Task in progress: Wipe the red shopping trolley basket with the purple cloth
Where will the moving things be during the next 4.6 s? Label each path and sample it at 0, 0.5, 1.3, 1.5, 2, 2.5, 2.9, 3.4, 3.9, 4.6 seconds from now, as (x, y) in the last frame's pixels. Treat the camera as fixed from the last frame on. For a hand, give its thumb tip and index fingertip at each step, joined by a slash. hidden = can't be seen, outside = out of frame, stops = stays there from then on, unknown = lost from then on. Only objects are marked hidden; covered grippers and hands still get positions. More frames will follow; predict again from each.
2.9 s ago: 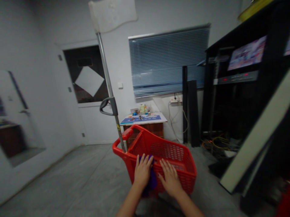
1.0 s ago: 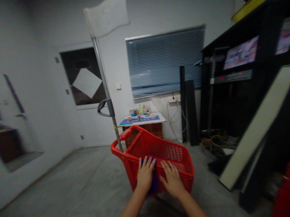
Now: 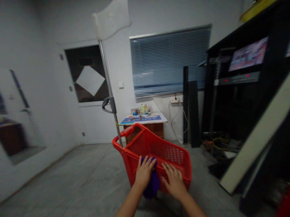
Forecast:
purple cloth: (151, 179) (149, 179) (145, 177) (150, 176) (151, 179) (148, 178) (152, 179) (153, 177) (155, 178) (149, 177)
red shopping trolley: (153, 158) (151, 158) (149, 157) (149, 157) (148, 157) (148, 157) (148, 157) (145, 158) stops

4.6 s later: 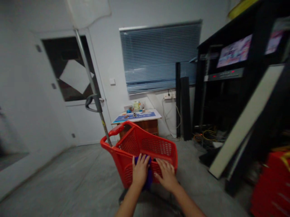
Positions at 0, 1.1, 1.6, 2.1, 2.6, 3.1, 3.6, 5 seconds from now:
purple cloth: (146, 174) (151, 176) (150, 178) (148, 176) (148, 176) (149, 175) (153, 176) (143, 177)
left hand: (148, 163)/(151, 156) (150, 166)/(155, 158) (151, 165)/(154, 158) (150, 165)/(152, 157) (150, 165)/(151, 157) (151, 165)/(152, 157) (153, 167)/(155, 158) (146, 167)/(148, 159)
right hand: (154, 172)/(156, 159) (157, 174)/(158, 160) (156, 175)/(158, 160) (156, 175)/(158, 160) (156, 177)/(159, 160) (159, 176)/(161, 161) (158, 178)/(161, 162) (156, 178)/(158, 164)

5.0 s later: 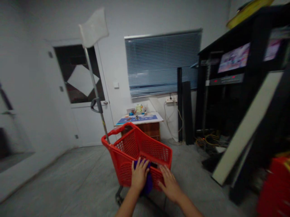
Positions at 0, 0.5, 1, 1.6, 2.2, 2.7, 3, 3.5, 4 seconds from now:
purple cloth: (145, 178) (150, 181) (148, 181) (147, 180) (148, 181) (148, 181) (146, 183) (146, 185) (142, 184)
left hand: (148, 168)/(150, 160) (151, 171)/(154, 163) (150, 170)/(154, 163) (148, 169)/(151, 162) (149, 172)/(153, 164) (148, 173)/(153, 165) (144, 175)/(151, 166) (146, 176)/(152, 168) (144, 174)/(149, 166)
right hand: (158, 179)/(160, 166) (155, 181)/(157, 167) (155, 180)/(157, 167) (158, 179)/(159, 165) (156, 181)/(158, 167) (157, 184)/(158, 170) (154, 188)/(156, 173) (153, 183)/(154, 168) (153, 184)/(154, 168)

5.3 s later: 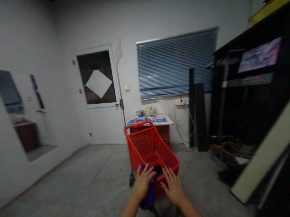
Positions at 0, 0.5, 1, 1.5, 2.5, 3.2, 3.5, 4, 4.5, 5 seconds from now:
purple cloth: (149, 187) (147, 184) (149, 190) (147, 188) (140, 188) (139, 187) (141, 189) (143, 189) (145, 189) (144, 191)
left hand: (150, 179)/(156, 172) (148, 176)/(153, 168) (148, 181)/(153, 173) (146, 180)/(149, 170) (141, 179)/(145, 170) (143, 178)/(146, 168) (143, 178)/(147, 169) (144, 179)/(147, 170) stops

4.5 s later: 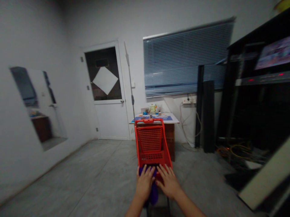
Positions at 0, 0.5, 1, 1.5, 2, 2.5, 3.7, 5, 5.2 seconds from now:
purple cloth: (150, 186) (148, 187) (141, 185) (145, 186) (144, 186) (142, 186) (145, 187) (146, 187) (142, 186)
left hand: (151, 177)/(154, 168) (149, 177)/(153, 168) (142, 177)/(146, 169) (147, 176)/(151, 167) (146, 175)/(149, 167) (145, 176)/(148, 167) (146, 176)/(150, 168) (145, 177)/(150, 167) (143, 175)/(147, 166)
right hand: (155, 181)/(157, 167) (154, 181)/(156, 168) (148, 184)/(152, 170) (155, 183)/(157, 169) (153, 183)/(156, 169) unknown

